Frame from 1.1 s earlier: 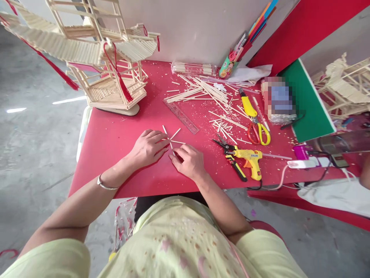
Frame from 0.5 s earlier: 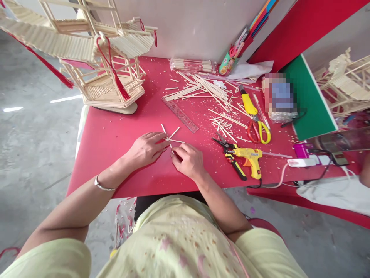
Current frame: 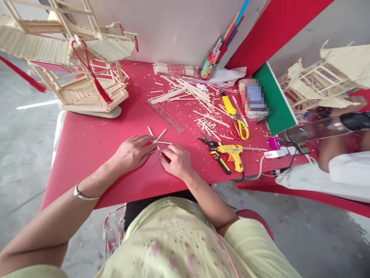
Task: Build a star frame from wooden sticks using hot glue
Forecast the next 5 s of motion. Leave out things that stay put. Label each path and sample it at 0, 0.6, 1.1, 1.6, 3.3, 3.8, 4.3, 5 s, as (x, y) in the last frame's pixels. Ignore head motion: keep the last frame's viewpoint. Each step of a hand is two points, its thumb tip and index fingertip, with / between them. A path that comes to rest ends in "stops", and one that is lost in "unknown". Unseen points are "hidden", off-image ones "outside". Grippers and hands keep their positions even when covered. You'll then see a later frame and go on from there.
pale pink pencil: hidden hidden hidden hidden (258, 28) (174, 123) (170, 122) (165, 117)
right hand: (160, 155)/(159, 153) (191, 149)/(187, 149) (194, 132)/(191, 134) (215, 88)/(211, 91) (257, 5)/(245, 13) (159, 119)/(157, 126) (157, 125)/(160, 134) (151, 120)/(153, 127)

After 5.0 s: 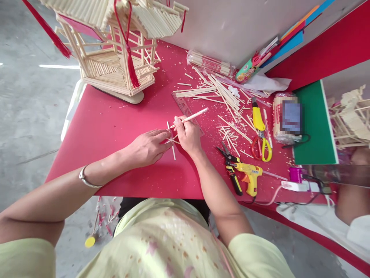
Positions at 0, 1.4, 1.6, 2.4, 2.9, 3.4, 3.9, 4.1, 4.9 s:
pale pink pencil: (190, 117) (199, 131) (198, 132) (200, 132) (200, 130) (206, 128) (203, 137) (199, 142) (194, 143)
right hand: (175, 117)/(173, 124) (185, 130)/(180, 136) (184, 129)/(180, 137) (185, 130)/(180, 137) (185, 129)/(180, 134) (193, 125)/(189, 129) (188, 134)/(184, 137) (183, 140)/(179, 143) (181, 140)/(177, 142)

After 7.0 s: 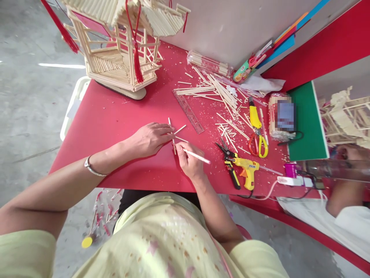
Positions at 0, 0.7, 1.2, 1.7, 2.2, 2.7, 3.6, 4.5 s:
pale pink pencil: (193, 154) (187, 154) (185, 159) (190, 176) (193, 156) (189, 143) (185, 137) (179, 124)
left hand: (165, 140)/(176, 138) (168, 137)/(173, 139) (167, 138)/(173, 139) (167, 138)/(175, 138) (169, 137)/(174, 139) (168, 134)/(178, 130) (161, 142)/(178, 125) (163, 133)/(176, 125)
right hand: (178, 147)/(176, 147) (174, 145)/(172, 142) (173, 149)/(171, 146) (176, 162)/(174, 160) (177, 147)/(174, 145) (174, 138)/(172, 137) (172, 133)/(170, 135) (163, 129)/(165, 133)

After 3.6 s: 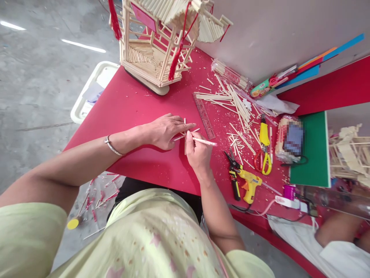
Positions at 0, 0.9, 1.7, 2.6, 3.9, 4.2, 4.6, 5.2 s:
pale pink pencil: (200, 140) (195, 127) (189, 132) (200, 155) (201, 131) (190, 127) (183, 119) (196, 115)
left hand: (175, 140)/(195, 127) (178, 131)/(192, 126) (182, 132)/(192, 128) (179, 137)/(189, 138) (169, 141)/(181, 136) (171, 141)/(177, 140) (168, 141)/(170, 146) (170, 141)/(177, 140)
right hand: (189, 134)/(185, 135) (182, 128)/(181, 132) (176, 132)/(174, 135) (191, 145)/(187, 140) (186, 129)/(186, 135) (183, 127)/(183, 133) (174, 123)/(175, 129) (181, 118)/(181, 128)

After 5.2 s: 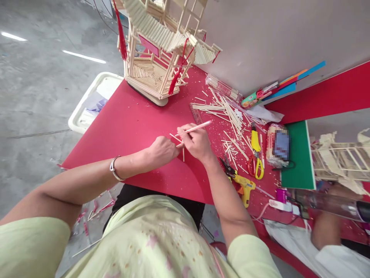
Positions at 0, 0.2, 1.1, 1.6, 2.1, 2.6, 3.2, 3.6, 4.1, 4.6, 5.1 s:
wooden stick star frame: (183, 144) (183, 143) (185, 140) (187, 138) (184, 138) (184, 140) (180, 140) (179, 135) stops
pale pink pencil: (195, 128) (222, 135) (220, 152) stops
short wooden stick: hidden hidden (196, 145) (196, 147) (193, 149) (193, 148) (198, 147) (199, 147) (187, 153) (189, 149) (206, 147)
left hand: (169, 148)/(176, 148) (172, 147)/(182, 144) (179, 137)/(178, 139) (183, 139)/(183, 137) (190, 141)/(181, 146) (191, 143)/(184, 145) (188, 141)/(178, 146) (183, 137)/(176, 137) (194, 146)/(189, 147) (197, 149)/(195, 146) (214, 149)/(209, 146)
right hand: (181, 128)/(180, 136) (209, 137)/(203, 145) (203, 152)/(201, 146) (196, 151)/(195, 147) (193, 154)/(191, 147) (196, 153)/(189, 154) (202, 155)/(194, 151) (199, 156)/(191, 153) (200, 163)/(198, 155) (261, 194)/(257, 186) (256, 166)/(263, 157)

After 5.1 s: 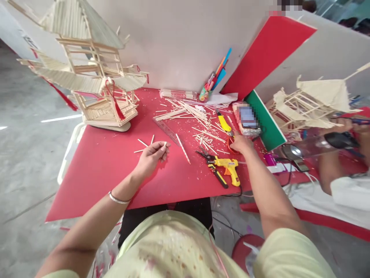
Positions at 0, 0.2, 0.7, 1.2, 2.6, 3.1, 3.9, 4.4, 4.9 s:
short wooden stick: (164, 148) (160, 146) (160, 148) (152, 149) (158, 154) (160, 159) (156, 151) (164, 161) (162, 172)
red and yellow scissors: (232, 139) (235, 134) (217, 144) (171, 155) (176, 162) (178, 162) (190, 132) stops
left hand: (169, 147)/(169, 146) (164, 146)/(165, 143) (162, 147)/(163, 146) (158, 147)/(159, 149) (163, 151)/(164, 152) (166, 152)/(165, 153) (156, 144)/(152, 146) (166, 153)/(163, 156) (163, 165)/(163, 165)
right hand: (232, 145)/(235, 134) (237, 141)/(243, 133) (207, 152)/(219, 136) (167, 164)/(174, 144) (169, 170)/(175, 155) (172, 166)/(179, 156) (171, 148)/(171, 145) (226, 170)/(228, 162) (229, 175)/(231, 170)

